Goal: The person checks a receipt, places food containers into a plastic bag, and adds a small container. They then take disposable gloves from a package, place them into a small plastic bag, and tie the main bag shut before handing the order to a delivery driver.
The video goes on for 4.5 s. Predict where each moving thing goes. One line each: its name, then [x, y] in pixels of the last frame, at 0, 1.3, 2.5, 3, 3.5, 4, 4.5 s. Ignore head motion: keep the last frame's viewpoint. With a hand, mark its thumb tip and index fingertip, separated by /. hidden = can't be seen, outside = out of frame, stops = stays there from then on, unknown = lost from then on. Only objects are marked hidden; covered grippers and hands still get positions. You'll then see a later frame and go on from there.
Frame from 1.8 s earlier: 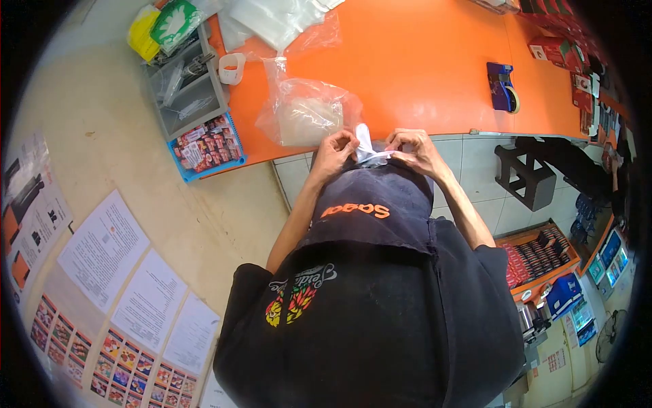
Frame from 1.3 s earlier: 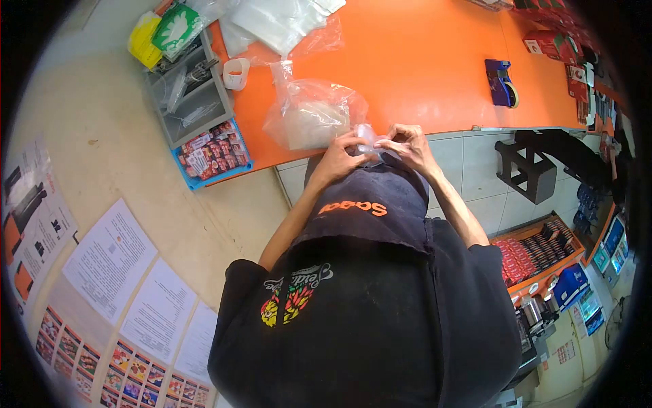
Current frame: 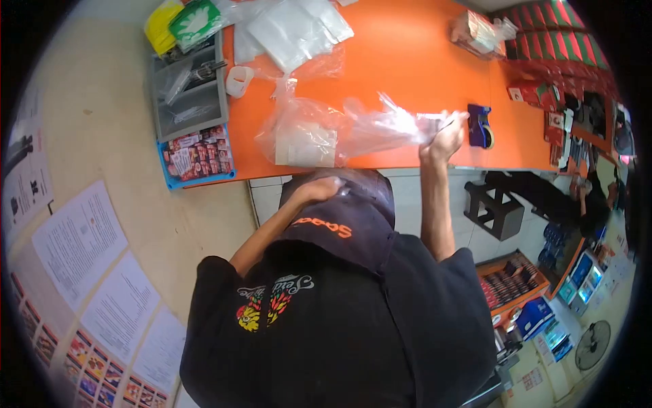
clear plastic bag with boxed food: [305, 138] [305, 138] [305, 138] [305, 138] [293, 146] [293, 143] [271, 151]
crumpled thin clear plastic bag: [392, 126] [305, 106] [334, 177] [346, 86] [330, 130] [257, 152] hidden
left hand: [342, 187]/[339, 188] [261, 141]/[257, 142] [292, 202]/[297, 193] [304, 195]/[307, 194] [241, 132]/[247, 132] [231, 174]/[236, 160] [223, 173]/[211, 141]
right hand: [469, 113]/[454, 121] [348, 96]/[343, 117] [368, 170]/[351, 164] [348, 108]/[350, 104] [334, 141]/[333, 136] [262, 154]/[264, 150] [336, 167]/[356, 130]

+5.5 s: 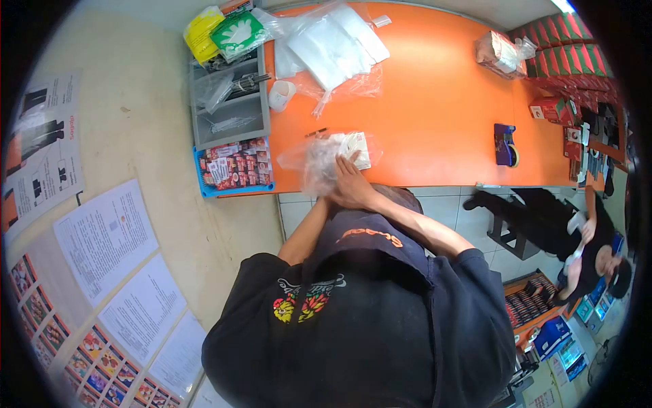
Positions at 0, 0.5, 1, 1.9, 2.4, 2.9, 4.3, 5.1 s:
clear plastic bag with boxed food: [334, 157] [295, 196] [131, 180] [324, 130] [374, 134] [392, 136] stops
thin white tie: hidden hidden hidden [348, 113] [375, 175] [392, 142] stops
left hand: [353, 166]/[345, 149] [266, 172]/[246, 159] [124, 188]/[99, 185] [306, 107]/[320, 105] [366, 127]/[376, 112] [392, 144]/[386, 143] [398, 142]/[393, 136] [396, 148]/[390, 140]
right hand: [333, 181]/[334, 168] [314, 157]/[295, 156] [317, 120]/[326, 114] [354, 123]/[354, 98] [384, 176]/[385, 173] [390, 147]/[393, 146] [399, 145]/[399, 141] [398, 144]/[397, 140]

